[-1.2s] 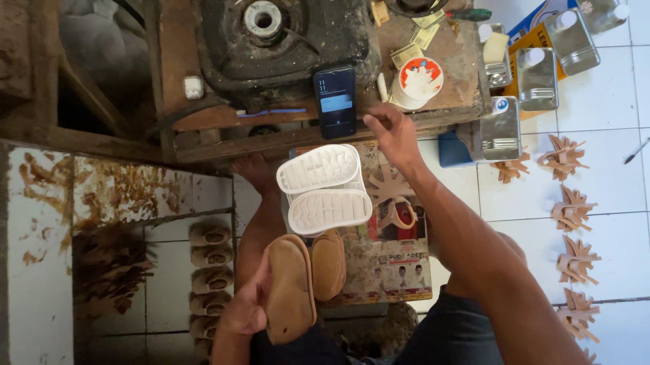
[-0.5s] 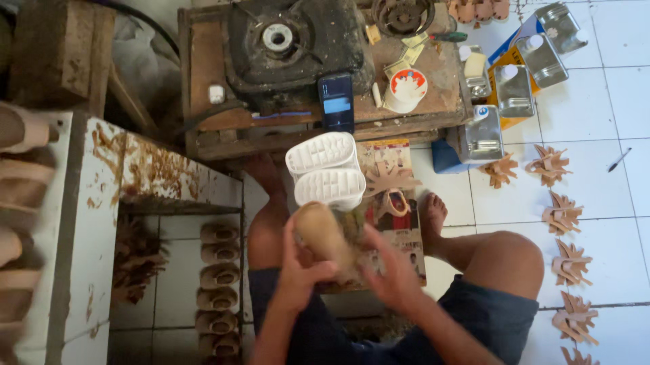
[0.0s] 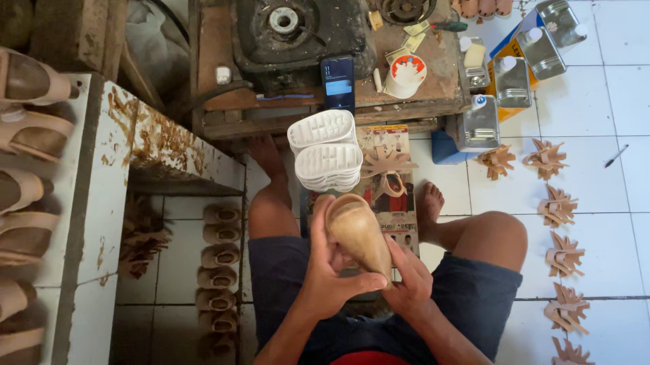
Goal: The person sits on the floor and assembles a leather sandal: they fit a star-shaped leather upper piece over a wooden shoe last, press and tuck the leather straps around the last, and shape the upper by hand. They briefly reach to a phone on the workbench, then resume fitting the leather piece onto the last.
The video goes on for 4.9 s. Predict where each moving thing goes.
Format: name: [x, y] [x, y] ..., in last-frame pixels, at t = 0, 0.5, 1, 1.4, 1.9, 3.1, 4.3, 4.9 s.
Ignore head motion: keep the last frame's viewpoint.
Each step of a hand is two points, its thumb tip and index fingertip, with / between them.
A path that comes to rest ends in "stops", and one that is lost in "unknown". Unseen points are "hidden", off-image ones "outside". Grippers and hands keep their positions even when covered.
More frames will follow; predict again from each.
wooden shoe last with tan insole: [359, 237] [362, 248] [330, 251] [317, 254] [350, 254] [322, 229] [369, 321] outside
star-shaped tan leather upper: [388, 170] [388, 170] [388, 170] [389, 173] [368, 316] [371, 255] [367, 287] [368, 355]
left hand: [379, 281]/[329, 199] [381, 293]/[341, 213] [344, 288]/[304, 216] [327, 286]/[293, 222] [370, 302]/[328, 215] [341, 253]/[312, 210] [380, 336]/[362, 257] outside/[363, 318]
right hand: [369, 266]/[389, 238] [376, 272]/[395, 247] [377, 251]/[378, 223] [386, 201]/[387, 178] [381, 280]/[386, 246] [411, 285]/[411, 284] [382, 292]/[382, 279] [388, 361]/[381, 340]

